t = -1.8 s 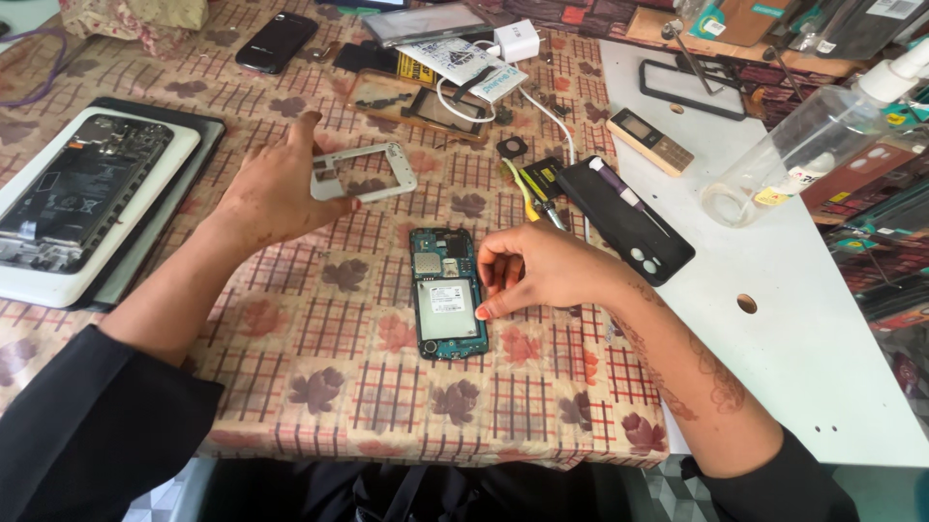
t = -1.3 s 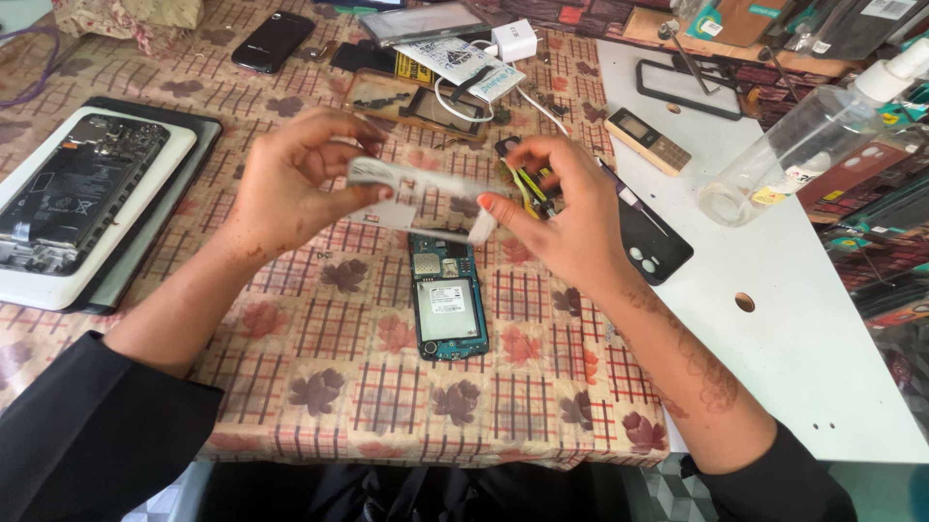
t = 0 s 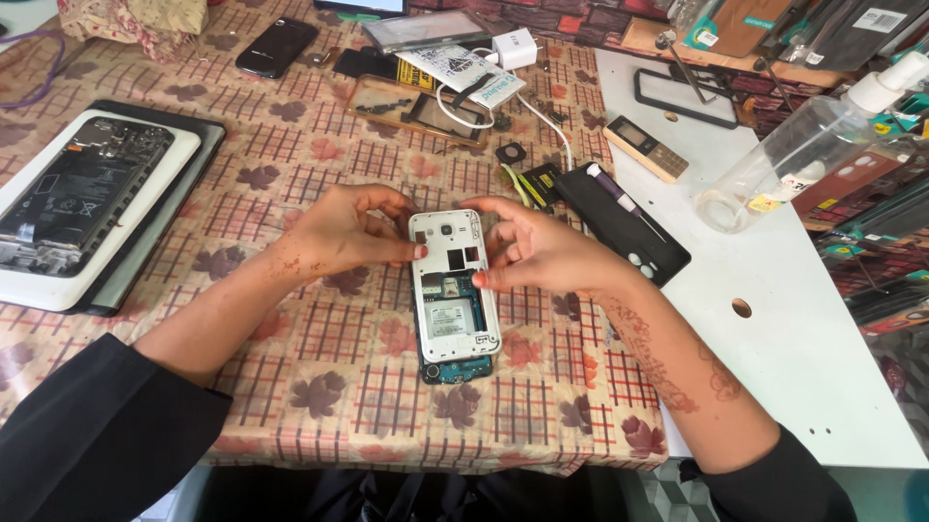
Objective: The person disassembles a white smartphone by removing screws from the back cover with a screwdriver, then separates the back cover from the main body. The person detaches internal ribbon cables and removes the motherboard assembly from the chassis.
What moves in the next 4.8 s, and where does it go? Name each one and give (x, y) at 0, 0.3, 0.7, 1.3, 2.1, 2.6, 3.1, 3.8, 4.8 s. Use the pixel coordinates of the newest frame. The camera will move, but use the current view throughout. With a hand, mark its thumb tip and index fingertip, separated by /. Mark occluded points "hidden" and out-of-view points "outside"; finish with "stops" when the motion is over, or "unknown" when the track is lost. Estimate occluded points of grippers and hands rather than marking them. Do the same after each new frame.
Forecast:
white phone back frame: (454, 284) (452, 304) (453, 313) (445, 327) (444, 256) (441, 264) (440, 271) (425, 195) (414, 184)
smartphone body with blue circuit board: (454, 319) (454, 319) (452, 320) (445, 333) (444, 270) (443, 275) (441, 281) (432, 207) (420, 194)
left hand: (418, 254)/(415, 221) (418, 272)/(421, 236) (420, 313)/(425, 244) (414, 328)/(440, 250) (419, 251)/(430, 223) (415, 236)/(426, 225) (411, 254)/(421, 238) (382, 171)/(395, 166) (344, 164)/(353, 153)
right hand: (479, 285)/(455, 208) (482, 290)/(456, 228) (474, 312)/(459, 206) (468, 323)/(464, 236) (475, 210)/(458, 199) (471, 216)/(460, 207) (463, 226)/(455, 214) (460, 249)/(454, 237) (461, 224)/(466, 204)

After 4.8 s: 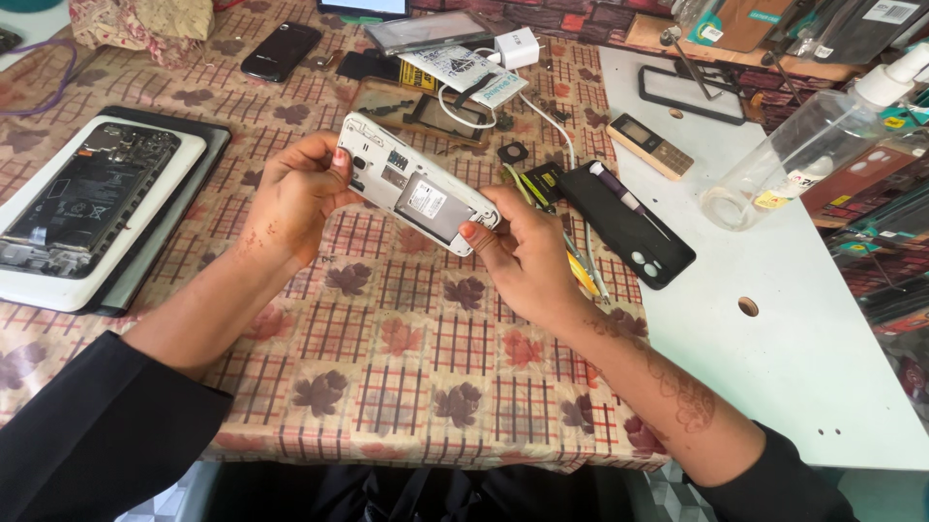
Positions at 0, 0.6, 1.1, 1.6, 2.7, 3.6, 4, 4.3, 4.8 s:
white phone back frame: (418, 184) (426, 191) (397, 212) (444, 192) (457, 252) (474, 308) stops
smartphone body with blue circuit board: (424, 194) (433, 199) (402, 220) (450, 196) (460, 261) (475, 311) stops
silver precision screwdriver: (569, 242) (569, 242) (569, 242) (569, 242) (569, 242) (584, 192) (568, 161) (522, 177) (501, 184)
left hand: (350, 165)/(358, 154) (352, 154)/(366, 151) (338, 152)/(344, 158) (373, 171)/(382, 166) (404, 204)/(409, 203) (348, 262)/(334, 252) (324, 270)/(327, 256) (346, 268)/(349, 263) (395, 328)/(393, 308)
right hand: (465, 223)/(470, 204) (475, 217)/(480, 189) (426, 270)/(437, 255) (483, 211)/(484, 196) (567, 168)/(577, 189) (590, 165)/(595, 133) (584, 146)/(594, 99) (529, 170)/(532, 130) (494, 195)/(525, 135)

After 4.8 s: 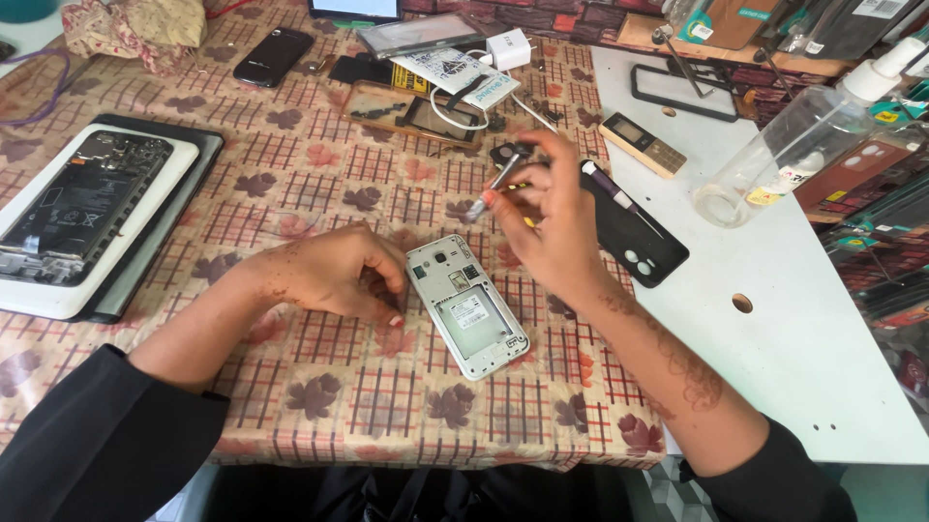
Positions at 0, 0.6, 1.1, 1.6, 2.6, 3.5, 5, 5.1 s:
silver precision screwdriver: (496, 184) (446, 258) (444, 263) (449, 256) (513, 188) (498, 201) (483, 209) (480, 207)
left hand: (393, 329)/(391, 308) (374, 312)/(374, 288) (394, 290)/(384, 260) (396, 271)/(404, 232) (440, 309)/(435, 242) (440, 317)/(442, 241) (432, 317)/(449, 262) (431, 318)/(451, 264)
right hand: (491, 195)/(522, 136) (450, 272)/(471, 209) (448, 278)/(467, 215) (453, 271)/(470, 210) (514, 196)/(546, 137) (499, 209)/(522, 154) (468, 233)/(494, 164) (470, 223)/(490, 155)

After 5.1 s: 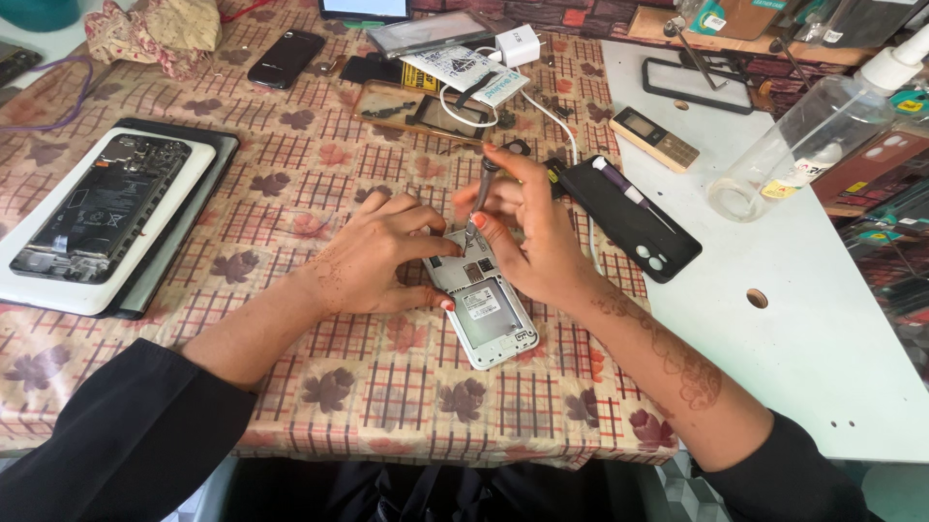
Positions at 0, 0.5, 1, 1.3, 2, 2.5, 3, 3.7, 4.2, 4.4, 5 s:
silver precision screwdriver: (479, 203) (484, 202) (474, 203) (478, 204) (484, 197) (478, 197) (478, 201) (477, 198) (478, 202) (490, 201) (463, 229)
left hand: (435, 315)/(454, 262) (440, 321)/(453, 265) (435, 303)/(441, 258) (392, 249)/(384, 241) (346, 263)/(351, 254) (394, 277)/(406, 267) (399, 280)/(414, 259) (391, 285)/(391, 254) stops
right hand: (472, 219)/(490, 151) (483, 210)/(494, 148) (468, 224)/(486, 157) (468, 232)/(492, 159) (474, 219)/(504, 145) (468, 222)/(494, 147) (471, 219)/(493, 151) (469, 227)/(494, 153) (468, 226)/(494, 158) (476, 219)/(520, 156) (454, 239)/(497, 194)

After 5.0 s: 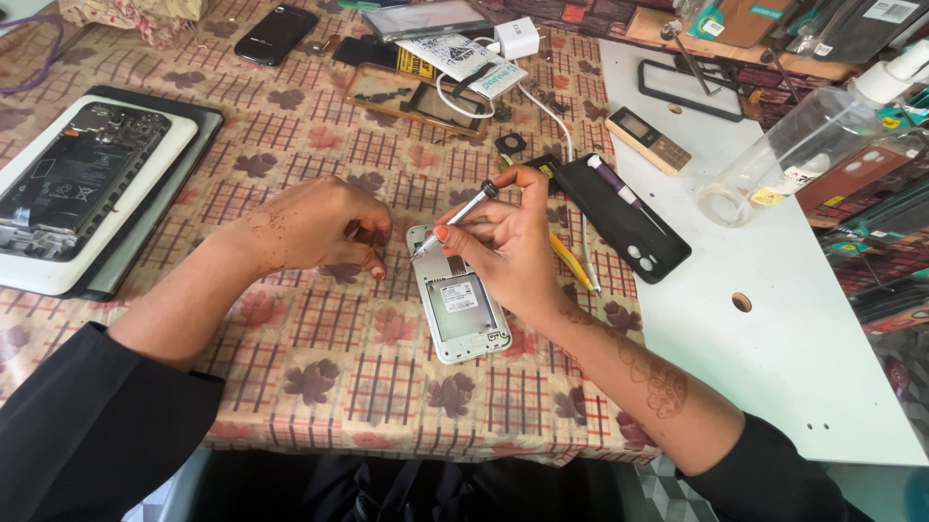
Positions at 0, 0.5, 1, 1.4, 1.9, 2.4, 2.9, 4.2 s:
silver precision screwdriver: (456, 220) (476, 218) (474, 219) (476, 219) (473, 229) (469, 229) (441, 235) (443, 239)
left hand: (378, 275)/(376, 245) (392, 278)/(412, 234) (408, 290)/(417, 267) (408, 288)/(422, 275) (411, 292)/(416, 271) (410, 292)/(412, 271) (368, 236)/(377, 220) (352, 249)/(356, 248)
right hand: (447, 229)/(493, 186) (477, 212)/(516, 175) (475, 216)/(514, 175) (476, 215)/(516, 175) (471, 233)/(513, 188) (464, 239)/(501, 192) (439, 266)/(460, 213) (441, 255)/(459, 216)

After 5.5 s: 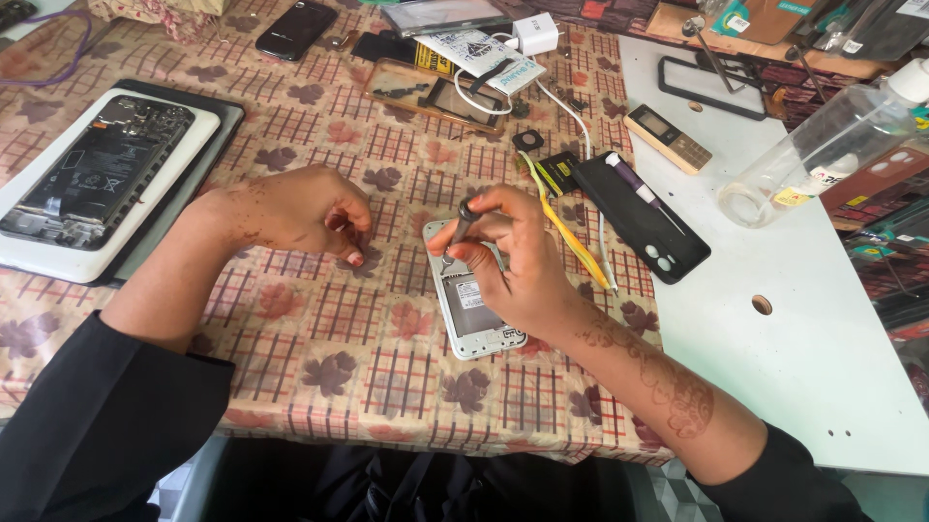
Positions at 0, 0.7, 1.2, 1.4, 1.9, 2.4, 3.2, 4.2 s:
silver precision screwdriver: (459, 233) (457, 218) (452, 228) (445, 233) (466, 215) (459, 232) (469, 222) (475, 262)
left hand: (360, 266)/(354, 250) (392, 278)/(397, 265) (390, 258)/(405, 238) (399, 251)/(416, 233) (418, 262)/(444, 247) (404, 244)/(441, 237) (401, 244)/(441, 239) (441, 264)/(445, 225)
right hand: (455, 246)/(474, 204) (449, 256)/(475, 186) (453, 244)/(467, 196) (439, 257)/(459, 199) (456, 240)/(491, 173) (450, 247)/(501, 208) (462, 237)/(514, 177) (476, 280)/(483, 204)

